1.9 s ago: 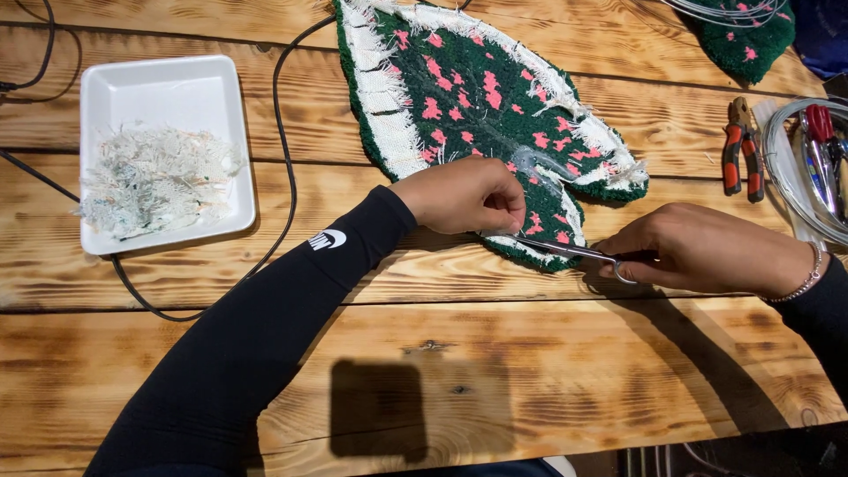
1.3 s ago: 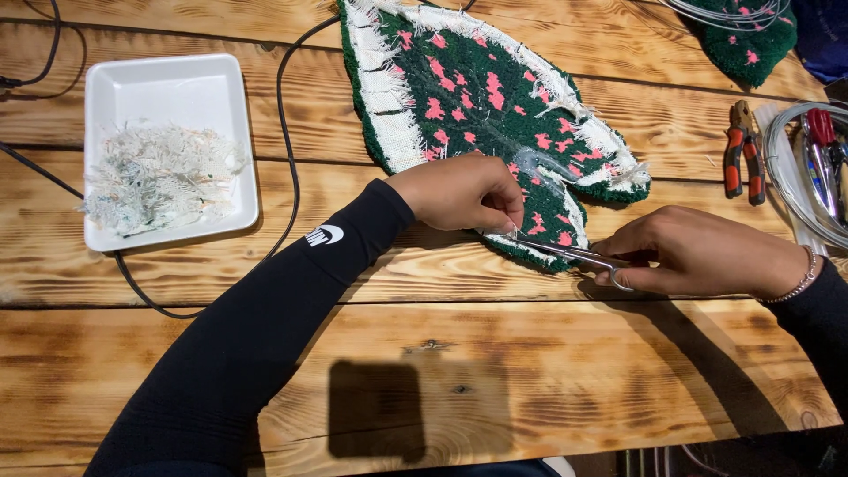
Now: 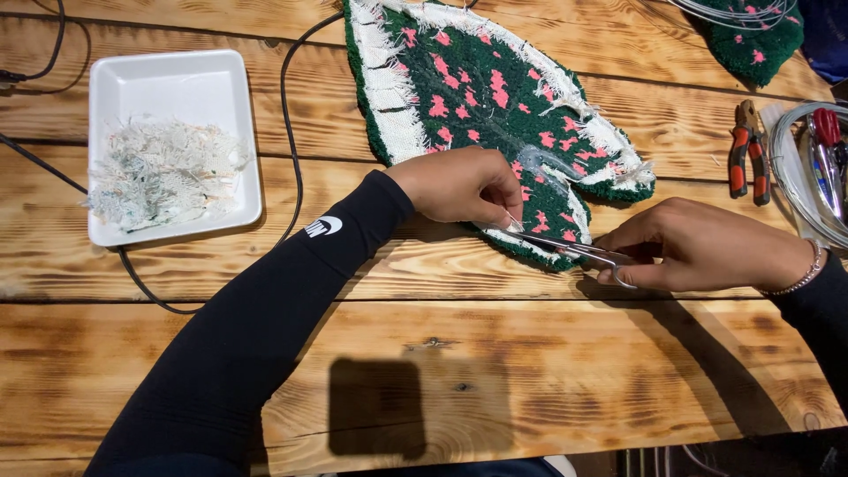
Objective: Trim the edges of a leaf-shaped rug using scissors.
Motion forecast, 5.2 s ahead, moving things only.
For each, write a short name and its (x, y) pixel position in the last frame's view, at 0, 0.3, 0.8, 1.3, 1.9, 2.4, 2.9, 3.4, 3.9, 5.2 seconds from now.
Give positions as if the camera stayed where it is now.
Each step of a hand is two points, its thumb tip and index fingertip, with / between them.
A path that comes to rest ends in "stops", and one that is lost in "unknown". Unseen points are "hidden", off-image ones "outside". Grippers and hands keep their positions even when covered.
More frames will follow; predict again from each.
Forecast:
metal scissors: (575, 249) (572, 250) (564, 250) (561, 251) (558, 251) (553, 248) (566, 243) (570, 223) (591, 208) (625, 267)
small white thread clipping: (515, 223) (516, 223) (515, 221) (517, 220) (518, 218) (520, 217) (509, 181) (278, 180) hidden hidden
left hand: (510, 227)/(511, 222) (511, 227)/(514, 221) (510, 225)/(513, 220) (512, 225)/(516, 220) (513, 223)/(515, 216) (512, 223)/(516, 216) (505, 191)/(512, 184) (261, 188)/(253, 176) (229, 176)/(216, 159) (553, 251)/(544, 247)
right hand: (606, 284)/(596, 265) (607, 282)/(580, 263) (605, 280)/(584, 276) (594, 286)/(578, 279) (592, 286)/(573, 279) (593, 284)/(567, 276) (606, 282)/(589, 280) (593, 264)/(576, 246) (602, 254)/(592, 228) (662, 320)/(655, 293)

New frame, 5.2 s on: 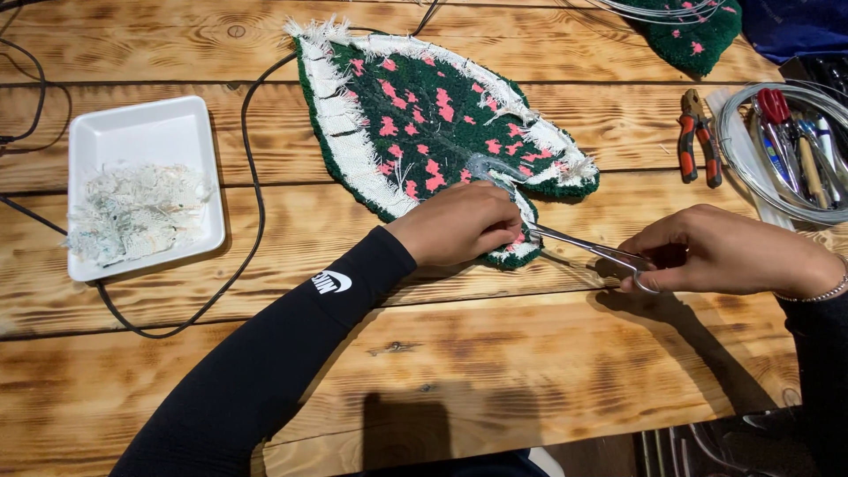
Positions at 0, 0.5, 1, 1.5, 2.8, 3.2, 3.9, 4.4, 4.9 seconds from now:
metal scissors: (592, 248) (599, 244) (604, 239) (604, 236) (436, 155) (409, 190) (536, 231) (586, 161) (555, 167)
green and pink leaf-shaped rug: (432, 135) (432, 135) (432, 135) (432, 135) (432, 135) (426, 140) (453, 208) (467, 222) (383, 212)
white foam tray of yarn scraps: (144, 187) (144, 187) (144, 187) (144, 187) (144, 187) (144, 187) (144, 187) (144, 187) (155, 170)
left hand: (514, 237)/(508, 234) (521, 246)/(508, 242) (517, 216)/(510, 213) (513, 221)/(510, 217) (162, 217)/(145, 214) (146, 197)/(105, 198) (149, 143)/(128, 132) (348, 180)/(330, 155) (98, 190)/(73, 173)
right hand: (631, 293)/(626, 270) (631, 284)/(622, 256) (636, 281)/(627, 251) (636, 277)/(625, 247) (432, 204)/(432, 189) (406, 237)/(420, 189) (532, 281)/(537, 249) (570, 199)/(596, 196) (552, 172)/(578, 169)

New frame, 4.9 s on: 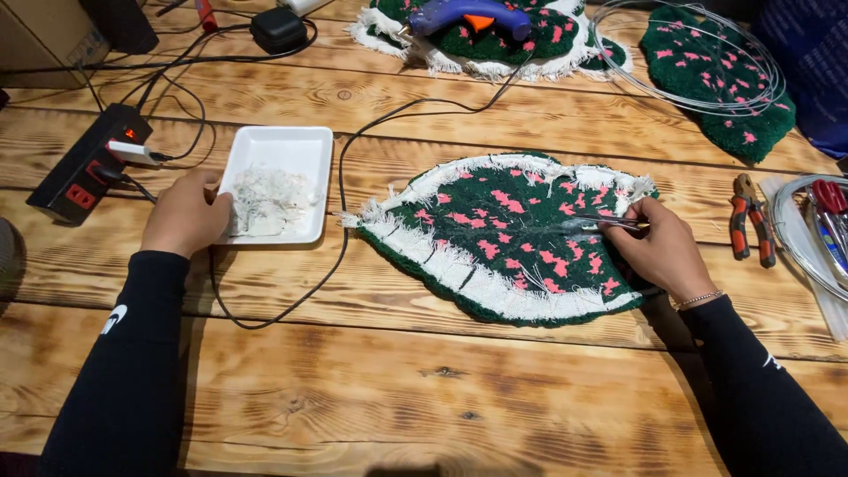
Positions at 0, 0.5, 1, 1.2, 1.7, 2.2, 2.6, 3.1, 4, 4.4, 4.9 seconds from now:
metal scissors: (610, 223) (602, 213) (593, 174) (604, 178) (613, 194) (612, 240) (592, 248) (590, 284) (587, 267) (577, 281) (579, 285)
green and pink leaf-shaped rug: (506, 236) (506, 236) (506, 236) (506, 236) (506, 236) (466, 191) (460, 191) stops
white foam tray of yarn scraps: (274, 184) (290, 135) (478, 192) (484, 184) (499, 148) stops
left hand: (228, 195)/(213, 180) (244, 147)/(246, 135) (433, 154)/(448, 144) (448, 147)/(464, 142) (427, 231)/(408, 175) (380, 250)/(380, 227) (499, 263)/(508, 246) (507, 255)/(498, 251) (508, 253)/(503, 240) (500, 259)/(492, 255) (504, 261)/(504, 254)
right hand: (607, 227)/(632, 227) (593, 220)/(623, 225) (582, 188)/(588, 191) (592, 188)/(598, 189) (608, 205)/(620, 206) (586, 249)/(610, 249) (621, 263)/(595, 270) (630, 315)/(592, 280) (609, 308)/(598, 295) (609, 311)/(606, 286) (607, 317)/(614, 295)

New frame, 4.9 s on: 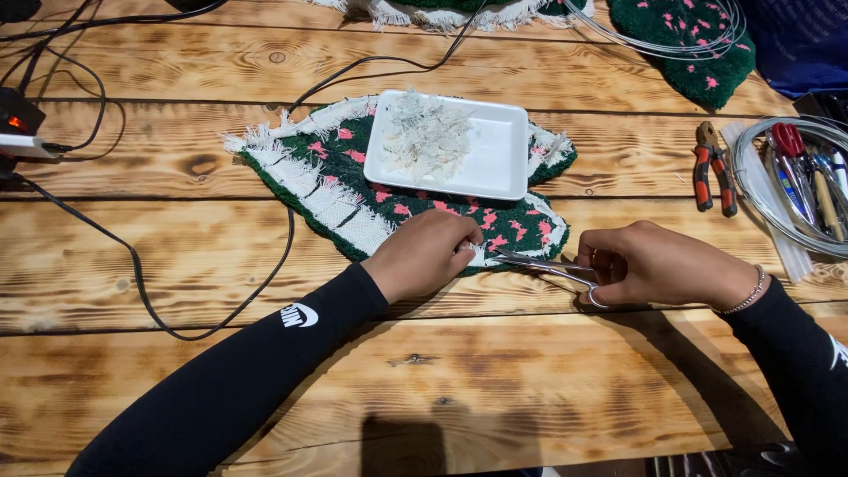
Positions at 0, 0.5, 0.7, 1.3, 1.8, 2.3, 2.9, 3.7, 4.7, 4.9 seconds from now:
left hand: (472, 251)/(471, 242) (476, 244)/(467, 248) (478, 246)/(471, 247) (481, 247)/(472, 247) (486, 244)/(478, 245) (477, 243)/(470, 245) (490, 242)/(480, 240) (491, 243)/(483, 240) (476, 253)/(476, 244) (478, 246)/(474, 244)
right hand: (582, 300)/(588, 275) (574, 304)/(600, 279) (571, 306)/(597, 280) (570, 306)/(598, 279) (568, 307)/(595, 280) (568, 306)/(594, 278) (569, 307)/(592, 278) (570, 311)/(593, 278) (577, 304)/(606, 279) (575, 304)/(602, 275)

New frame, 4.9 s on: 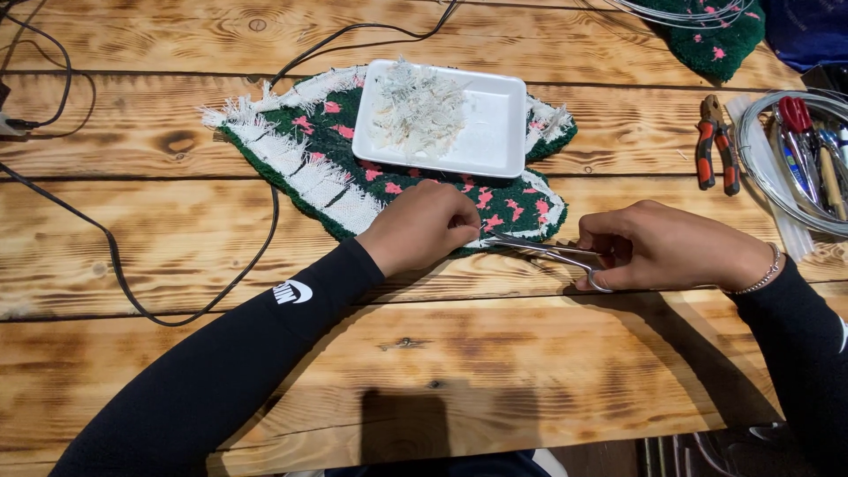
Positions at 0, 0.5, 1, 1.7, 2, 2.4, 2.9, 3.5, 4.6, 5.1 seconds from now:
right hand: (573, 293)/(601, 263) (582, 275)/(581, 256) (582, 269)/(581, 261) (578, 273)/(578, 257) (577, 276)/(586, 259) (576, 272)/(580, 254) (575, 273)/(585, 254) (582, 270)/(590, 256) (579, 270)/(583, 258) (575, 273)/(584, 259)

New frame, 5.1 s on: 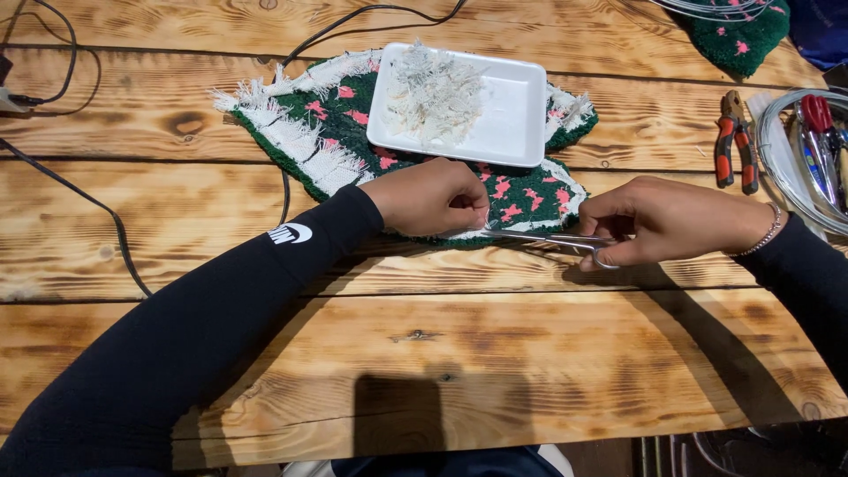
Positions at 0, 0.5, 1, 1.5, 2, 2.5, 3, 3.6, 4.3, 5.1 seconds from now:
right hand: (587, 265)/(597, 251) (589, 267)/(588, 252) (592, 267)/(591, 252) (596, 259)/(604, 249) (597, 260)/(614, 250) (595, 259)/(607, 247) (592, 259)/(606, 251) (580, 271)/(590, 252) (582, 263)/(589, 246) (580, 263)/(585, 247)

